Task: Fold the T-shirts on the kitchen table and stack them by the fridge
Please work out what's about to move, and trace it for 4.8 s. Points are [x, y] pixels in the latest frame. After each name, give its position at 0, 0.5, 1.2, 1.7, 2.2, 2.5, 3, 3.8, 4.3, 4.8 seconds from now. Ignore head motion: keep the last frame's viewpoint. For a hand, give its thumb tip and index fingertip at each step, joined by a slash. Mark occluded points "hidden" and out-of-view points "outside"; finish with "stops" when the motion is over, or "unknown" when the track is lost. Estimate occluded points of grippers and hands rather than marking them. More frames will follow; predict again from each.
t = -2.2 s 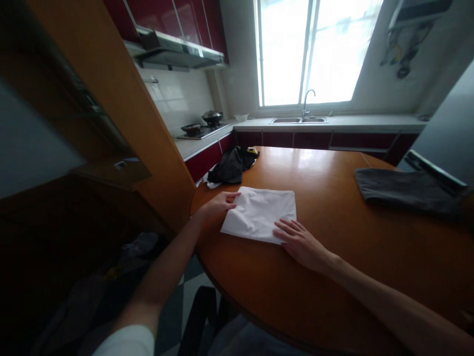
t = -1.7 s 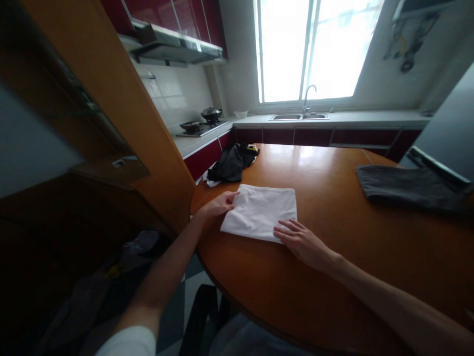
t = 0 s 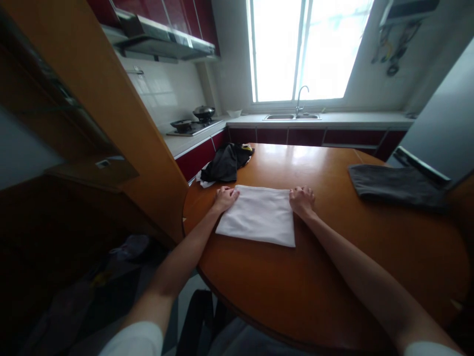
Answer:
folded white T-shirt: [258, 214] [259, 214] [272, 189] [366, 169] [435, 155] [399, 172] [389, 182] [395, 182] [387, 179] [391, 181]
left hand: [238, 192]/[235, 192] [241, 193]/[238, 186] [239, 176]/[233, 160] [322, 142]/[319, 136] [390, 131]/[388, 124] [365, 148]/[361, 147] [353, 161]/[350, 158] [389, 181]/[390, 175] [384, 188]/[389, 180] [313, 172]/[315, 173]
right hand: [292, 190]/[295, 191] [285, 203]/[286, 203] [304, 168]/[304, 169] [425, 143]/[423, 143] outside [433, 152]/[444, 150] [414, 168]/[419, 166] [406, 166]/[411, 161] [407, 173]/[412, 167] [357, 164]/[363, 160]

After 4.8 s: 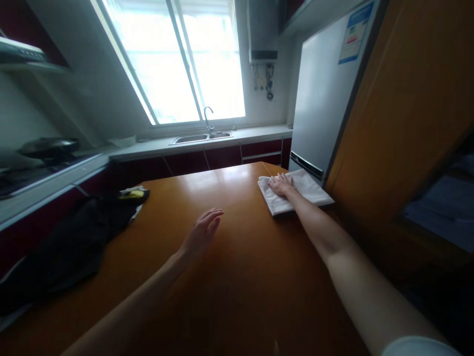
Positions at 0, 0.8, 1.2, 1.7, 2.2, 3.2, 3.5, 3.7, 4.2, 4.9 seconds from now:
folded white T-shirt: [295, 191] [287, 215] stops
black Nike T-shirt: [74, 242] [74, 242] [74, 242] [74, 242] [74, 242] [171, 233] [182, 229] [202, 223] [205, 221] [210, 224]
left hand: [220, 217]/[226, 213] [182, 279]/[186, 257] [185, 284]/[187, 261] [183, 285]/[186, 262] [108, 278]/[105, 270] [130, 273]/[139, 261] [149, 279]/[159, 272] [141, 274]/[151, 267] [106, 283]/[122, 273] [160, 275]/[167, 264]
right hand: [267, 182]/[271, 176] [213, 249]/[215, 231] [217, 258]/[219, 241] [217, 258]/[220, 241] [218, 257]/[220, 242] [196, 298]/[191, 290] [236, 250]/[222, 241] [259, 224]/[254, 218] [223, 246]/[229, 252] [220, 249]/[224, 247]

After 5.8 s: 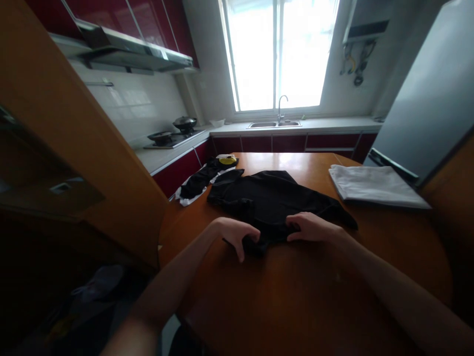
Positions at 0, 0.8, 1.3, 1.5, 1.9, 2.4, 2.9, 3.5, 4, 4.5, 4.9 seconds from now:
black Nike T-shirt: [273, 200] [275, 202] [278, 188] [265, 176] [242, 199] [246, 202] [259, 204] [269, 206] [273, 209] [275, 223] [279, 230]
left hand: [240, 266]/[253, 247] [253, 223]/[256, 221] [248, 172]/[251, 176] [213, 153]/[219, 157] [195, 202]/[191, 196] [227, 232]/[231, 228] [243, 224]/[249, 222] [250, 253]/[261, 234] [246, 243]/[252, 241] [242, 208]/[242, 200] [244, 197]/[244, 188]
right hand: [288, 241]/[289, 230] [350, 209]/[347, 212] [333, 123]/[336, 126] [287, 112]/[288, 97] [279, 206]/[277, 202] [301, 227]/[299, 216] [329, 210]/[336, 215] [357, 225]/[350, 215] [320, 255]/[322, 258] [318, 222]/[313, 210] [318, 214]/[318, 204]

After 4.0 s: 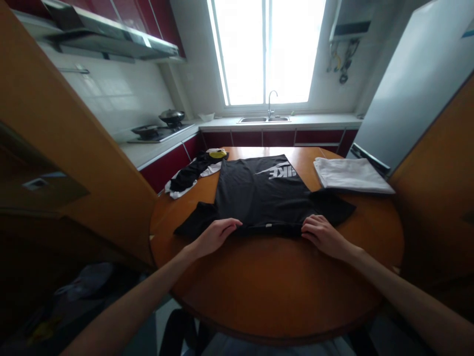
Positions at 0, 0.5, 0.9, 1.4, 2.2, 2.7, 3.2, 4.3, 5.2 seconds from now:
black Nike T-shirt: [261, 196] [263, 209] [267, 217] [266, 213] [266, 203] stops
left hand: [236, 227]/[242, 226] [232, 198]/[232, 191] [234, 188]/[234, 180] [245, 168]/[241, 165] [240, 168]/[239, 163] [197, 206]/[195, 199] [255, 217]/[259, 209] [259, 237]/[266, 211] [242, 208]/[243, 196]
right hand: [301, 235]/[303, 237] [302, 207]/[297, 197] [302, 201]/[302, 192] [284, 168]/[290, 164] [277, 167]/[279, 163] [269, 211]/[267, 203] [264, 227]/[260, 212] [269, 223]/[270, 205] [284, 209]/[283, 199]

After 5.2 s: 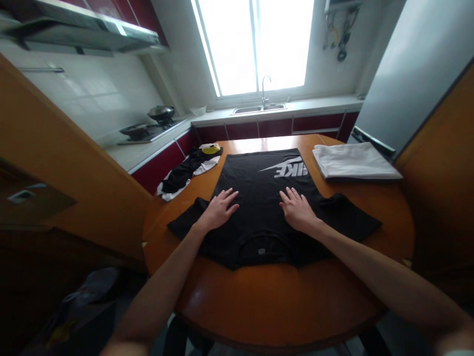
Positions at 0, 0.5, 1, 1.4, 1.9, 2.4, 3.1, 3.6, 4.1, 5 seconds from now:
left hand: [238, 206]/[238, 193] [194, 209]/[189, 205] unknown
right hand: [282, 204]/[281, 193] [284, 202]/[283, 195] [282, 205]/[282, 198] [277, 208]/[277, 201] [272, 209]/[268, 207] [259, 228]/[252, 226] [249, 258]/[237, 242] [248, 256]/[238, 234] [248, 245]/[241, 229] [248, 247]/[238, 231]

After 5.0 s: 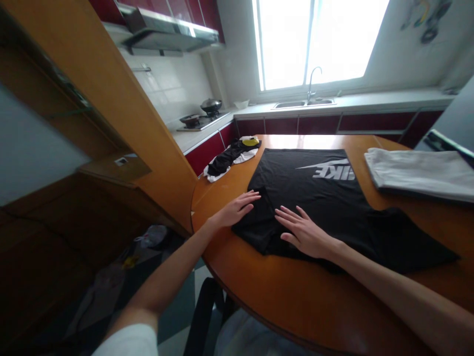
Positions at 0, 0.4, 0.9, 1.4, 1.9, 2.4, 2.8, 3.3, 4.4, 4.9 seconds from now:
black Nike T-shirt: [302, 198] [302, 197] [302, 196] [302, 196] [302, 196] [302, 196] [302, 196] [295, 191] stops
left hand: [256, 209]/[264, 199] [257, 194]/[262, 191] [259, 187]/[263, 183] [265, 194]/[269, 189] [267, 197]/[268, 189] [269, 199]/[268, 187] [268, 197]/[268, 184] [267, 190]/[267, 176] [272, 191]/[275, 182] [340, 240]/[350, 240]

